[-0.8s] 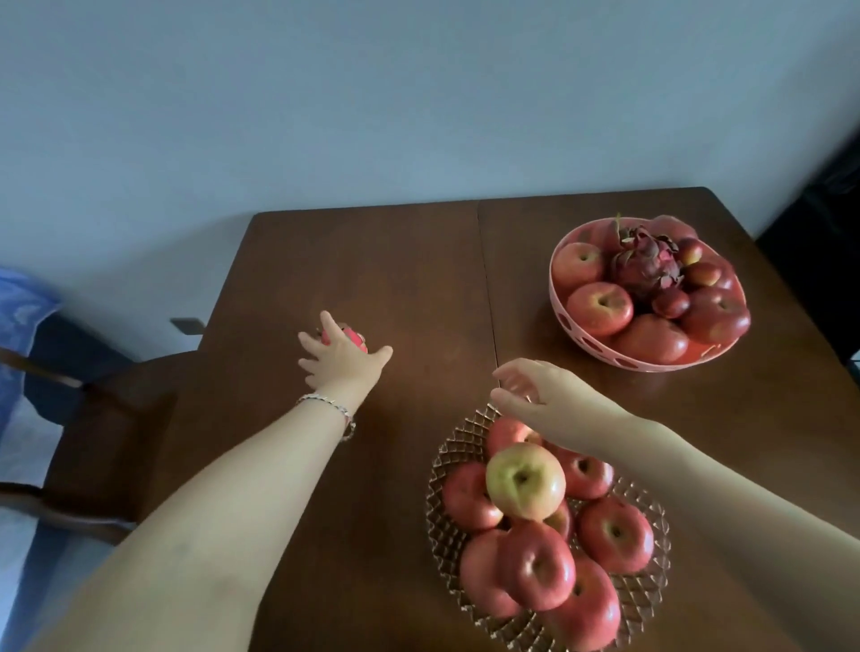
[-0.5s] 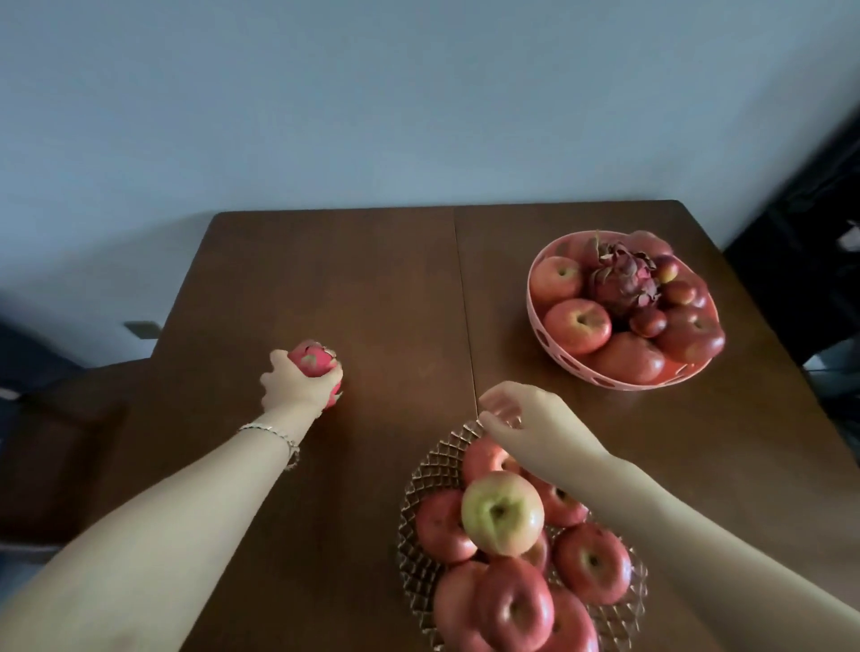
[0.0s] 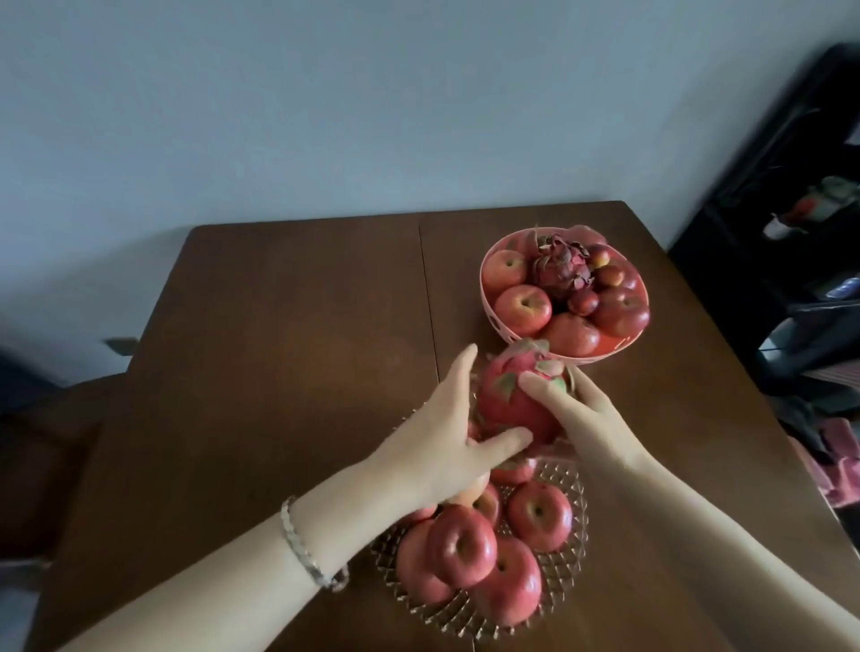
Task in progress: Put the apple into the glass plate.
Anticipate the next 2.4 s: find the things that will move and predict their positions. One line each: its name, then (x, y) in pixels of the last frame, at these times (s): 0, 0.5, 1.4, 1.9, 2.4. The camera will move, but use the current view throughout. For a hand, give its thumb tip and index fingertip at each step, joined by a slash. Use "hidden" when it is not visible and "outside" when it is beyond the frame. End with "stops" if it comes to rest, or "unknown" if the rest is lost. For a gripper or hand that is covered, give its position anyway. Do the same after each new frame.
pink dragon fruit with green scales: (521, 397) (522, 488) (516, 483) (423, 313) (417, 294)
glass lattice plate of apples: (477, 518) (477, 518) (470, 504) (394, 342) (390, 325)
left hand: (529, 434)/(491, 344) (498, 525)/(478, 447) (445, 481)/(369, 445) (369, 287)/(318, 292) (362, 278)/(304, 288)
right hand: (519, 376)/(518, 362) (502, 475)/(538, 442) (510, 447)/(524, 419) (429, 279)/(452, 293) (418, 259)/(439, 287)

